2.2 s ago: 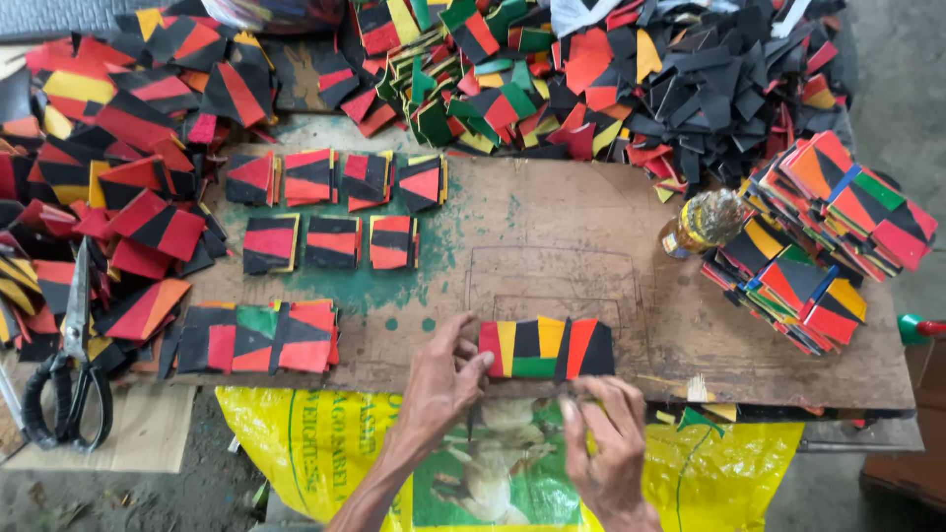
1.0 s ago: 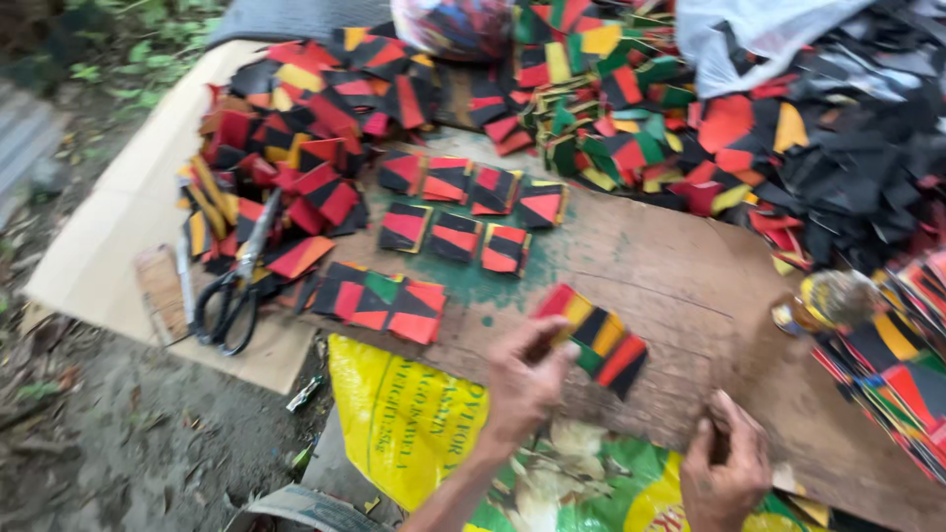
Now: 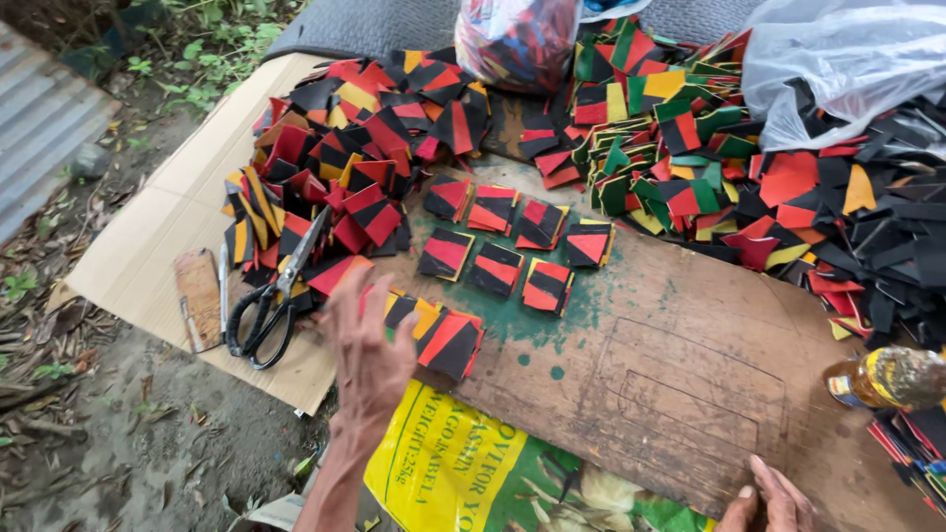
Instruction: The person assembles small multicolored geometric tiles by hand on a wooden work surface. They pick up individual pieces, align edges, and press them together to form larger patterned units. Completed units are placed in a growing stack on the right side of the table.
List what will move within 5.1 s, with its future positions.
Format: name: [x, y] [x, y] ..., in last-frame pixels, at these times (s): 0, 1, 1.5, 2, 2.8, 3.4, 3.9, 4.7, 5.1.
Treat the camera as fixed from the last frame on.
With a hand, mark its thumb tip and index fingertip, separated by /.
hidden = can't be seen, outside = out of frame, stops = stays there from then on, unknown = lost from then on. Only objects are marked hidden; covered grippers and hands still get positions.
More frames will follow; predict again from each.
red tile with black center stripe: [547, 285] [547, 285] [579, 315] [647, 408] [693, 414] [692, 418] stops
small black strip: hidden hidden hidden [583, 285] [589, 287] [593, 300] [623, 381] [651, 407] [652, 410]
left hand: [413, 319]/[387, 275] [550, 291]/[579, 233] [586, 328]/[610, 257] [627, 380]/[633, 330] [588, 302]/[578, 288] [602, 296]/[592, 292] [643, 380]/[617, 387] [638, 419]/[654, 389] [633, 431]/[656, 392]
right hand: [752, 488]/[756, 467] [754, 487]/[762, 458] [713, 467]/[735, 442] [650, 417]/[659, 393] [742, 416]/[696, 402] [738, 416]/[699, 405] [722, 423]/[702, 406] [687, 431]/[691, 405] [676, 432]/[691, 402]

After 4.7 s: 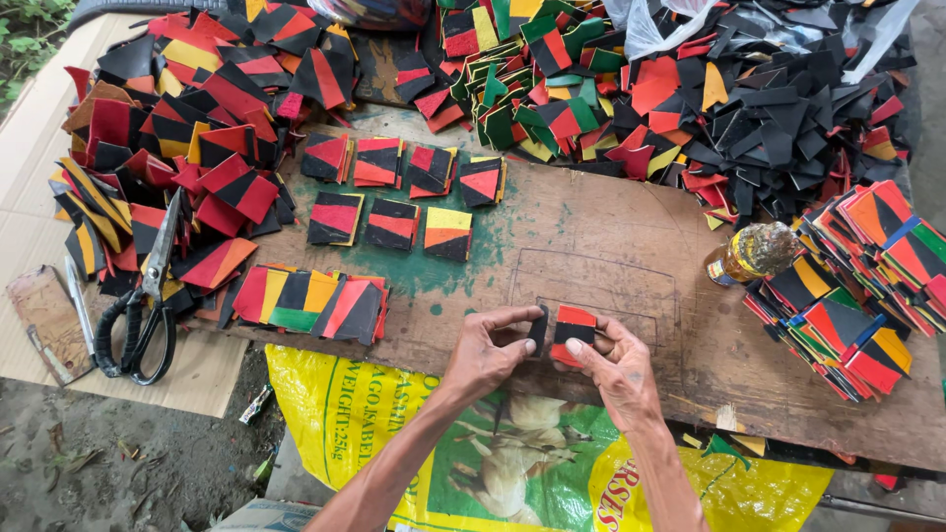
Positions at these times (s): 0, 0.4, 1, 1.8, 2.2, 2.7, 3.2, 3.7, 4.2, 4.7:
left hand: [530, 345]/[540, 313] [527, 357]/[542, 315] [534, 356]/[543, 315] [524, 329]/[529, 296] [536, 351]/[544, 320] [536, 355]/[545, 319] [537, 357]/[546, 321] [541, 349]/[544, 316] [541, 352]/[547, 323] [541, 349]/[547, 325]
right hand: [573, 344]/[575, 319] [564, 348]/[575, 316] [562, 350]/[572, 318] [574, 343]/[576, 313] [564, 356]/[577, 311] stops

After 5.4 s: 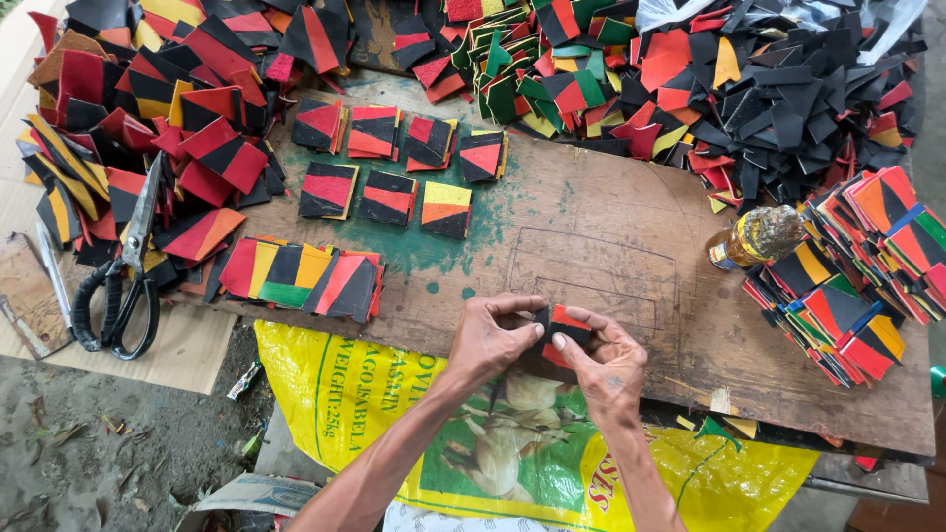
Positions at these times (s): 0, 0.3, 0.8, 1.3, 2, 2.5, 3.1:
red tile with black center stripe: [569, 334] [568, 335] [568, 342] [565, 347] [565, 349] stops
small black strip: [541, 327] [542, 328] [541, 334] [537, 341] [536, 344] stops

